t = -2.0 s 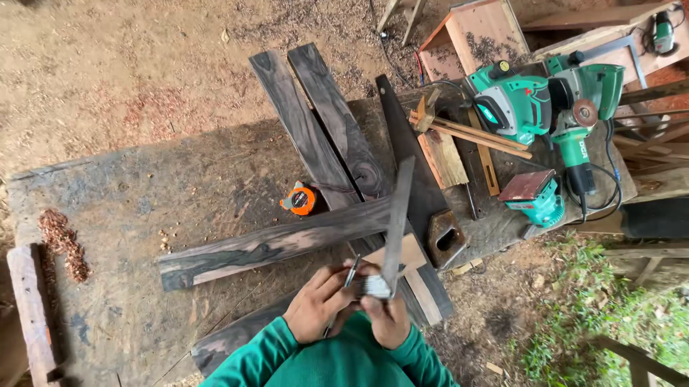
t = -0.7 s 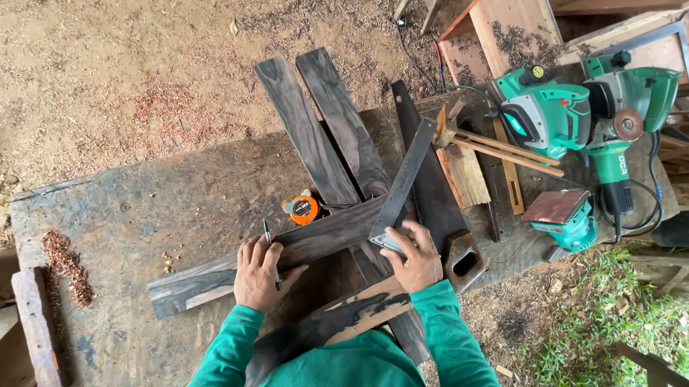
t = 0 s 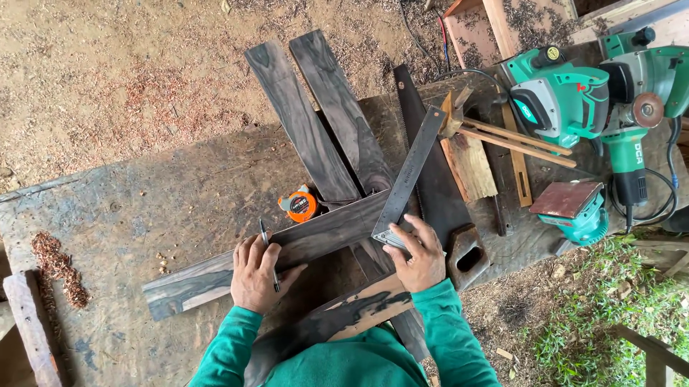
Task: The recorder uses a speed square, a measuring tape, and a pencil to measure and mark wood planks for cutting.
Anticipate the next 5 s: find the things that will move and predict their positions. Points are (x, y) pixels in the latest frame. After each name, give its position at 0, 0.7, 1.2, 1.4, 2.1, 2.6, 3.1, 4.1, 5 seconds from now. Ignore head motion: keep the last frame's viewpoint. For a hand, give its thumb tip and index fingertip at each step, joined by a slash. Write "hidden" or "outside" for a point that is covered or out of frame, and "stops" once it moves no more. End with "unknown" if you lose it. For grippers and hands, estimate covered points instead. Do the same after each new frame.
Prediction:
metal try square: (403, 188) (376, 200) (379, 198) stops
slim marking pencil: (269, 254) (276, 264) (344, 262) (345, 256) stops
left hand: (300, 267)/(277, 244) (305, 267)/(283, 246) (348, 266)/(358, 254) (349, 266)/(358, 252) (345, 267)/(354, 253) (344, 265)/(354, 252) stops
right hand: (385, 249)/(392, 226) (359, 261)/(363, 238) (384, 270)/(396, 244) (384, 269)/(394, 242) (385, 267)/(393, 239) (383, 268)/(394, 241) (383, 269)/(395, 242) (370, 274)/(383, 247) (358, 269)/(358, 240)

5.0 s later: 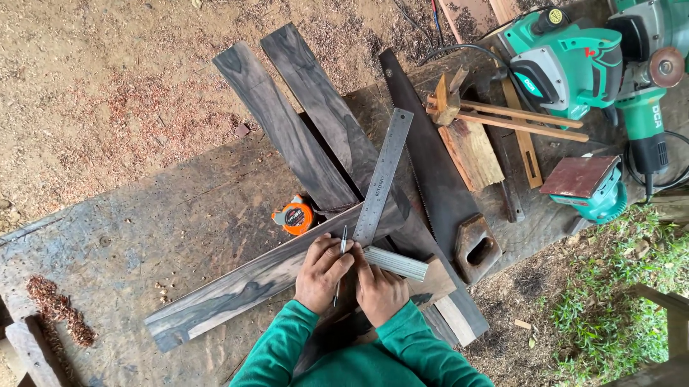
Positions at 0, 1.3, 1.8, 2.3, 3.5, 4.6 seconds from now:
metal try square: (376, 196) (376, 194) (373, 189) (366, 176) (362, 176) (360, 181)
slim marking pencil: (340, 264) (340, 263) (339, 250) hidden hidden hidden
left hand: (348, 269)/(349, 257) (347, 268)/(349, 254) (351, 259)/(341, 236) (390, 230)/(390, 207) (392, 246)/(383, 238) (393, 252)/(383, 241)
right hand: (362, 271)/(358, 243) (357, 269)/(356, 242) (354, 268)/(355, 237) (347, 277)/(351, 272) (347, 270)/(353, 250) (346, 266)/(351, 249)

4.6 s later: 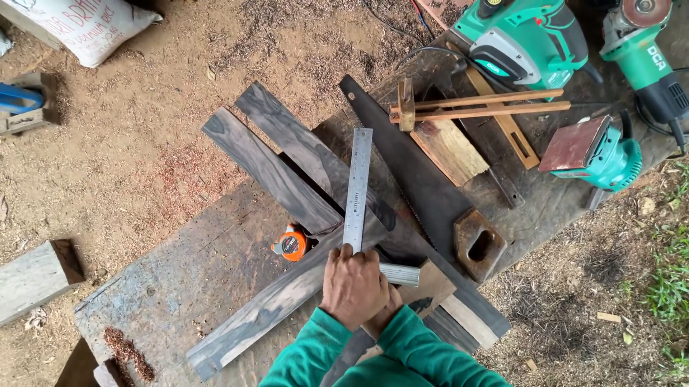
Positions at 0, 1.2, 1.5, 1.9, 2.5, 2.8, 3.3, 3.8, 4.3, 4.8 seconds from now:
metal try square: (355, 206) (409, 208) (411, 213) (405, 239) (366, 363) (364, 322) (418, 315) (424, 307) (426, 301) (426, 302)
slim marking pencil: hidden outside outside outside (350, 374) (328, 294) (350, 297) (354, 289) stops
dark plank with pale tan end: (355, 349) (343, 335) (344, 333) (346, 331) (353, 337) stops
left hand: (379, 276)/(367, 266) outside/(225, 382) outside/(227, 378) outside/(239, 383) (356, 366)/(349, 339) (345, 300)/(344, 291) (369, 303)/(360, 296) (367, 295)/(357, 298) stops
right hand: (354, 292)/(355, 274) (395, 268)/(416, 249) (395, 270)/(417, 250) (405, 308)/(423, 279) outside/(374, 368) (364, 352)/(373, 334) (397, 341)/(385, 322) (397, 336)/(383, 312) stops

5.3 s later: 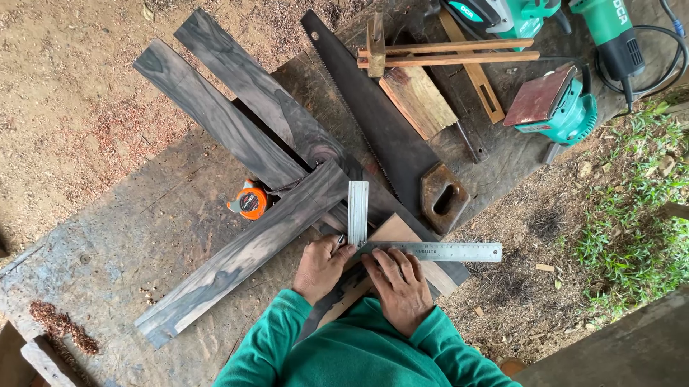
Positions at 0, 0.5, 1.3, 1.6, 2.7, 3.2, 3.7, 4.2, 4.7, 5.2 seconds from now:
metal try square: (409, 250) (409, 249) (410, 246) (415, 246) (416, 245) (417, 244) (423, 244) (361, 264) (228, 360) (178, 343)
slim marking pencil: (338, 243) (336, 243) (357, 235) (365, 231) (375, 229) (396, 232) hidden hidden hidden hidden
left hand: (353, 247)/(337, 256) (351, 248)/(335, 255) (320, 235)/(330, 242) (378, 232)/(380, 229) (387, 229)/(381, 230) (406, 235)/(404, 233) (381, 230)/(374, 229) (279, 308)/(281, 302) (216, 379)/(226, 359) (177, 374)/(190, 370)
right hand: (378, 283)/(365, 256) (374, 283)/(365, 255) (371, 285)/(365, 251) (369, 284)/(367, 253) (374, 278)/(371, 259) (369, 281)/(370, 258) (385, 277)/(384, 250) (391, 281)/(407, 253) (284, 363)/(284, 326) (212, 371)/(199, 347)

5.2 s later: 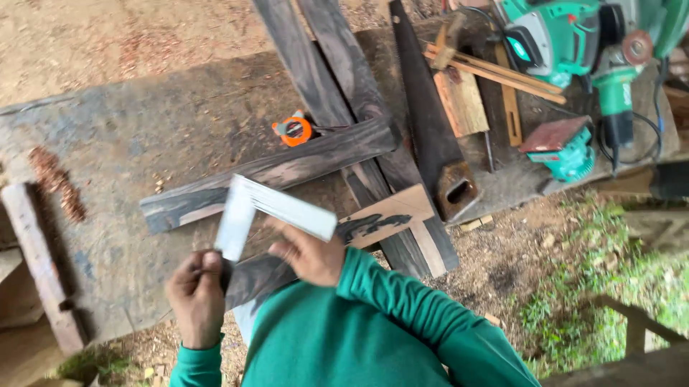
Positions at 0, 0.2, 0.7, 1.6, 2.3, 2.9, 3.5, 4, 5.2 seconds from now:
metal try square: (237, 220) (276, 261) (247, 295) (217, 312) (216, 320) (221, 318) (216, 319) (220, 315) (253, 318)
slim marking pencil: hidden hidden hidden hidden outside (198, 329) (179, 351) (180, 333) outside
left hand: (212, 255)/(222, 257) (268, 294)/(275, 292) (254, 322)/(249, 333) (209, 348)/(206, 343) (154, 378)/(156, 369) (197, 326)/(200, 317) (181, 341)/(183, 340) (179, 330)/(180, 327) (200, 373)/(188, 371)
right hand: (271, 251)/(269, 224) (286, 244)/(272, 231) (255, 255)/(257, 247) (240, 268)/(244, 263) (237, 273)/(245, 268) (241, 275)/(249, 270) (237, 273)/(245, 268) (241, 271)/(249, 266) (264, 266)/(266, 262)

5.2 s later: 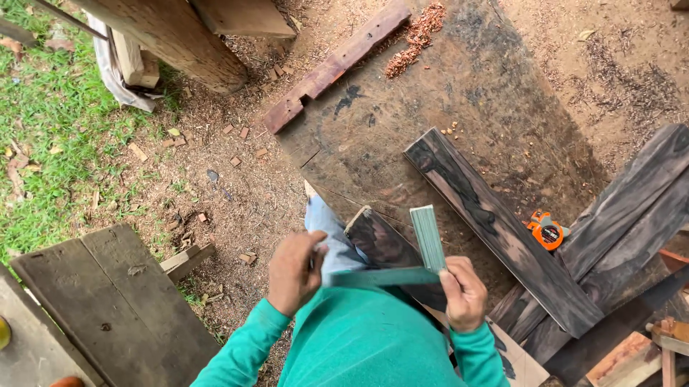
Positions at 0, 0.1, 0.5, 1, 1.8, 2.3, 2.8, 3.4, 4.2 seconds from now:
metal try square: (388, 276) (389, 287) (389, 233) (392, 108) stops
slim marking pencil: (313, 258) (329, 240) (342, 218) (351, 99) (351, 104) (351, 99) (349, 99) stops
dark plank with pale tan end: (441, 298) (441, 298) (452, 293) (449, 303) (469, 290) (478, 285) (479, 283) (471, 286) (460, 287)
left hand: (326, 249)/(323, 237) (348, 275)/(337, 252) (365, 254)/(354, 233) (373, 134)/(360, 113) stops
right hand: (443, 272)/(440, 268) (446, 278)/(440, 274) (438, 285)/(458, 260) (437, 321)/(485, 302) (453, 302)/(501, 289) (472, 301)/(502, 282) (474, 297)/(500, 279) (463, 305)/(500, 283) (448, 302)/(492, 290)

